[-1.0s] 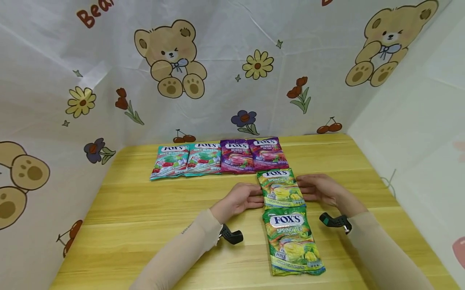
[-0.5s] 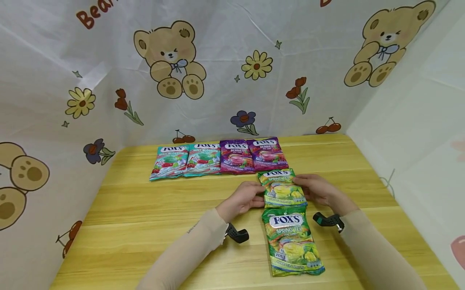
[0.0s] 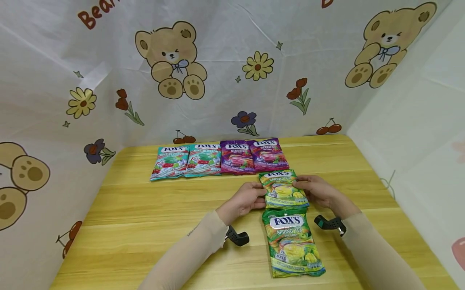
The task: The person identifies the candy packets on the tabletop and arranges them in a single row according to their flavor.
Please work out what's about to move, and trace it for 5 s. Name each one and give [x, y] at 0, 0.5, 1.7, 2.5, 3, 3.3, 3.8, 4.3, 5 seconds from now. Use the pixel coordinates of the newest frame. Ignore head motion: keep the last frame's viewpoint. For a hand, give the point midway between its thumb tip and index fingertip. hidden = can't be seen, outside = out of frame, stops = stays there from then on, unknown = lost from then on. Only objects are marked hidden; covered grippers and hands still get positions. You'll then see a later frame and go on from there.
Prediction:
green Fox's Spring Tea candy packet: [283, 189] [286, 188] [301, 165] [303, 152] stops
left hand: [268, 188] [270, 186] [287, 168] [292, 164] [291, 162] [290, 162] [285, 168] [272, 179] [257, 204]
right hand: [296, 181] [300, 179] [315, 163] [317, 148] [314, 146] [314, 149] [323, 156] [326, 174] [316, 204]

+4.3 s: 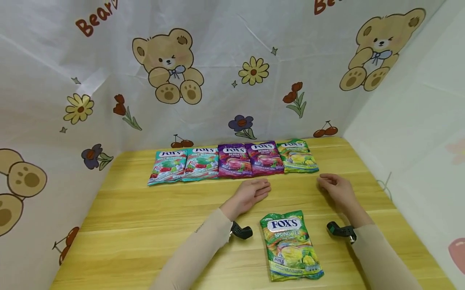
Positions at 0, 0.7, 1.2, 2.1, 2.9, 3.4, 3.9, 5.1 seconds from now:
green Fox's Spring Tea candy packet: [291, 246] [291, 246] [291, 246] [290, 241] [295, 230] [299, 218] [309, 207] [327, 167]
left hand: [270, 182] [255, 207] [258, 233] [269, 232] [276, 220] [281, 209] [290, 198] [312, 173]
right hand: [323, 177] [314, 206] [314, 224] [309, 224] [310, 218] [314, 208] [321, 202] [340, 168]

